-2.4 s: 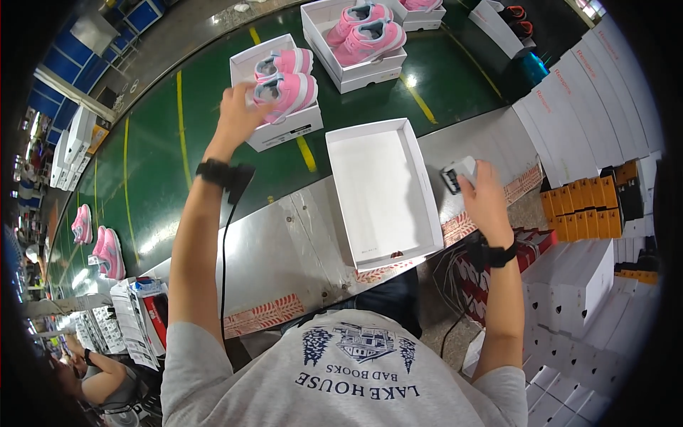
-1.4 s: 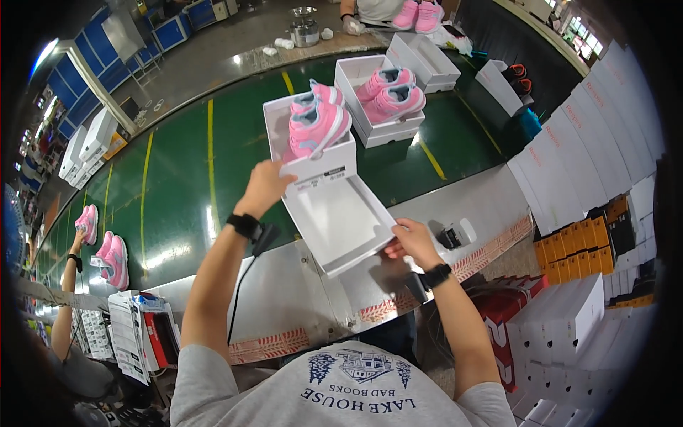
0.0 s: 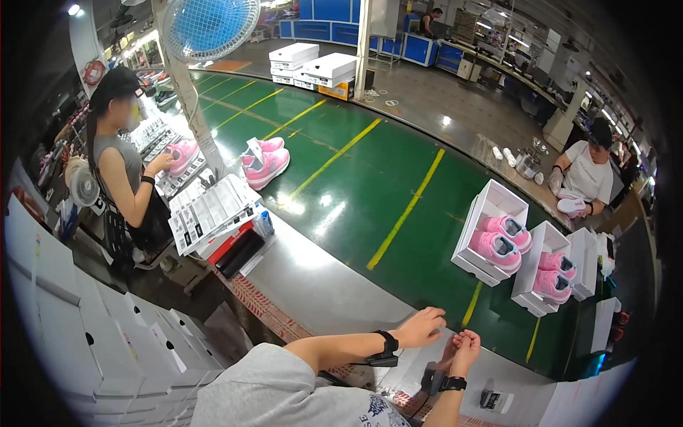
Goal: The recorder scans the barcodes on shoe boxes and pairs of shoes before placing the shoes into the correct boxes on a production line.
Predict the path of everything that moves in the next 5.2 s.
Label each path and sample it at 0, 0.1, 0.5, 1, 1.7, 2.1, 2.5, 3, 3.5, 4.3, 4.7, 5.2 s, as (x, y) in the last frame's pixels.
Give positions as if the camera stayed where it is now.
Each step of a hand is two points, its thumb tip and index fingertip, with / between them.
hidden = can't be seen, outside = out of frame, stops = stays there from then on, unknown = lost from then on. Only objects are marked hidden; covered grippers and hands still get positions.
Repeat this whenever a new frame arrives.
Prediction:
white shoe box: hidden hidden hidden hidden hidden (441, 310) (392, 292) (387, 290) (416, 290) (416, 290) (416, 290) (444, 283)
white shoe box lid: hidden hidden hidden hidden outside (465, 282) (386, 251) (369, 248) (374, 250) (382, 253) (382, 253) (462, 258)
barcode label sticker: (254, 148) (254, 148) (254, 148) (254, 148) (254, 148) (254, 148) (256, 143) (257, 139) (312, 231) (390, 272) (419, 288) (475, 286)
left hand: (439, 334)/(445, 318) (438, 336)/(443, 323) (421, 320)/(427, 313) (423, 320)/(429, 313) (426, 319)/(431, 312) (358, 203)/(357, 195) (278, 149)/(271, 149) (271, 146)/(271, 146) (421, 239)/(418, 193) (452, 258)/(453, 227) (460, 260)/(463, 249) (433, 264)/(435, 258)
right hand: (468, 335)/(465, 331) (467, 337)/(465, 333) (483, 401)/(486, 398) unknown

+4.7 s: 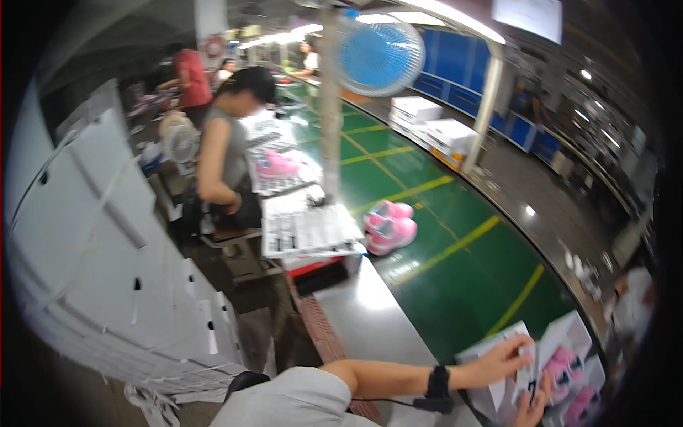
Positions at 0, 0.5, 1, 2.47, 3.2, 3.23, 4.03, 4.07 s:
white shoe box: (491, 382) (510, 375) (508, 374) (516, 380) (512, 376) (511, 376) (487, 386) (487, 381)
white shoe box lid: (499, 344) (543, 357) (538, 359) (537, 357) (538, 353) (536, 353) (528, 420) (522, 426)
barcode label sticker: (528, 379) (526, 382) (516, 385) (519, 386) (521, 372) (517, 373) (452, 409) (454, 404)
left hand: (526, 357)/(531, 348) (506, 356)/(509, 351) (489, 360)/(493, 356) (493, 367)/(513, 357) (465, 379)/(495, 341) (467, 378)/(493, 337) (455, 393)/(466, 377) (453, 383)/(462, 367)
right hand: (526, 388)/(530, 383) (509, 397)/(516, 401) (505, 400)/(513, 407) (541, 388)/(548, 368) (528, 377)/(552, 363) (526, 379)/(551, 365) outside outside

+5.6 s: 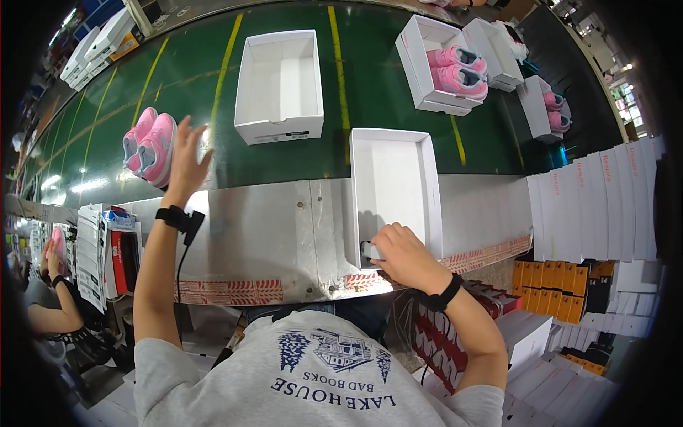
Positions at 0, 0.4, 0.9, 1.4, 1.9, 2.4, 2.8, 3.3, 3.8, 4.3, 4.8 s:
small white and black stamp: (370, 251) (376, 241) (465, 230) stops
white shoe box: (280, 88) (280, 88) (280, 88) (280, 88) (280, 88) (280, 88) (328, 74) (338, 70) (332, 59) (357, 47) (357, 47)
white shoe box lid: (395, 194) (395, 194) (395, 194) (389, 196) (394, 200) (406, 210) (401, 211) (335, 139) (336, 107) (358, 88) (358, 88)
pair of pink sneakers: (150, 147) (153, 145) (166, 142) (173, 132) (307, 39) (341, 76) (343, 55) (350, 47) (345, 44) (373, 29) (373, 29)
barcode label sticker: (282, 136) (282, 136) (282, 136) (282, 136) (282, 136) (282, 136) (333, 114) (344, 123) hidden hidden hidden
left hand: (208, 151)/(204, 128) (156, 166)/(147, 142) (170, 176)/(162, 162) (176, 124)/(164, 131) (306, 19)/(308, 27) (317, 103)/(305, 70) (302, 110)/(289, 104) (314, 116)/(295, 113) (312, 106)/(302, 103) (319, 106)/(315, 74) (339, 175)/(337, 172)
right hand: (376, 262)/(378, 246) (382, 248)/(387, 231) (481, 224)/(496, 214) (422, 254)/(433, 245) (424, 263)/(431, 251) (435, 270)/(438, 259) (443, 250)/(441, 241) (379, 136)/(372, 142) (358, 140)/(355, 138) (361, 170)/(356, 169) (354, 170)/(351, 169)

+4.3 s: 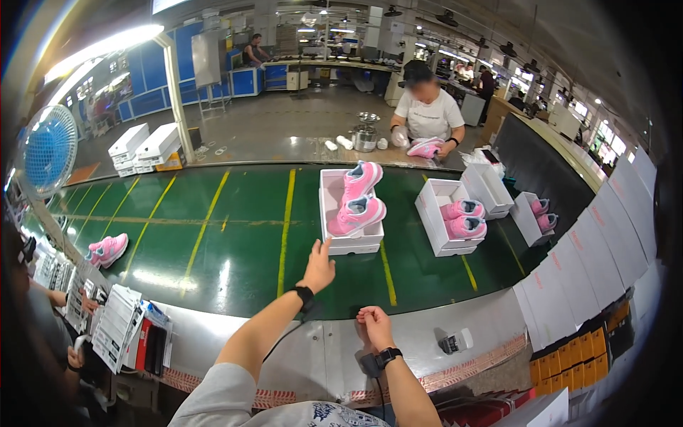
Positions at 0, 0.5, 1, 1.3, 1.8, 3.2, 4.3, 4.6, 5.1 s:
left hand: (331, 262)/(328, 236) (347, 316)/(345, 314) (344, 321)/(345, 317) unknown
right hand: (365, 312)/(361, 312) (359, 312)/(357, 312) (350, 317)/(350, 316) (348, 317)/(349, 318) (349, 318)/(349, 318) (351, 317)/(350, 320) (327, 315)/(328, 311) (327, 311)/(328, 309) (326, 311)/(326, 305)

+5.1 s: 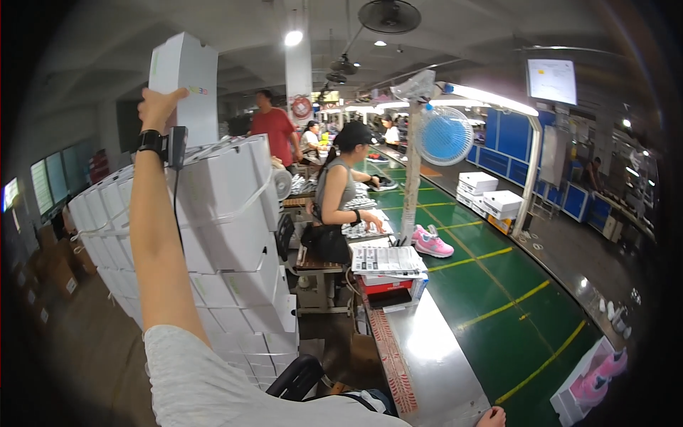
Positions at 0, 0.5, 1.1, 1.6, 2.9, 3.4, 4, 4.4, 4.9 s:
white shoe box with lid: (185, 91) (550, 261) (513, 389) (520, 356) (518, 345) (519, 327) stops
barcode label sticker: hidden hidden hidden hidden (514, 241) (545, 326) (551, 356) (554, 333) (534, 349)
left hand: (188, 93)/(157, 91) (504, 249)/(535, 194) (480, 381)/(514, 357) (488, 295)/(496, 279) (501, 254)/(509, 252) (517, 337)/(536, 325) (518, 354)/(541, 343) (522, 355)/(543, 337) (532, 341)/(545, 319)
right hand: (493, 408)/(497, 406) (511, 408)/(504, 403) (521, 411)/(518, 405) (521, 379)/(542, 360) (526, 359)/(536, 348) (532, 351)/(540, 344) (545, 355)/(550, 354) (547, 363)/(549, 360) (536, 368)/(543, 362)

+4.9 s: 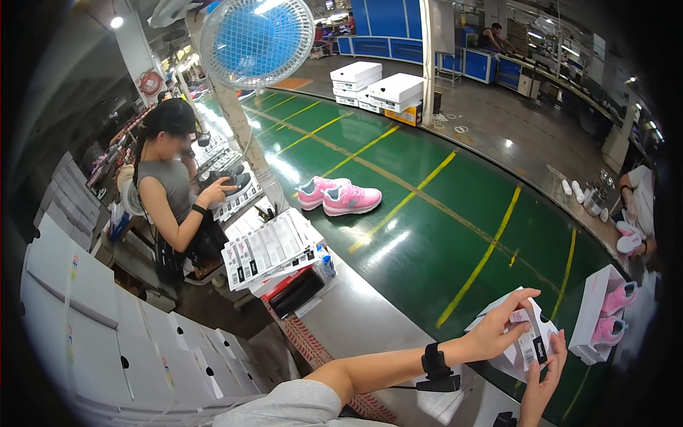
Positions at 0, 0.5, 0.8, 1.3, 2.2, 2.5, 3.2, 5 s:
white shoe box with lid: (512, 333) (522, 342) (523, 344) (538, 341) (539, 348) (539, 348) (539, 350) (537, 368)
barcode label sticker: (529, 336) (523, 352) (523, 362) (526, 358) (526, 362) (525, 362) (525, 359) (527, 389)
left hand: (525, 328)/(539, 294) (514, 334)/(518, 328) (518, 346)/(523, 340) (512, 335)/(522, 332) (509, 339)/(521, 336) (508, 340)/(520, 337) (507, 339)/(519, 332) (541, 366)/(549, 319)
right hand: (536, 361)/(544, 348) (531, 373)/(537, 378) (535, 381)/(547, 365) (538, 374)/(546, 378) unknown

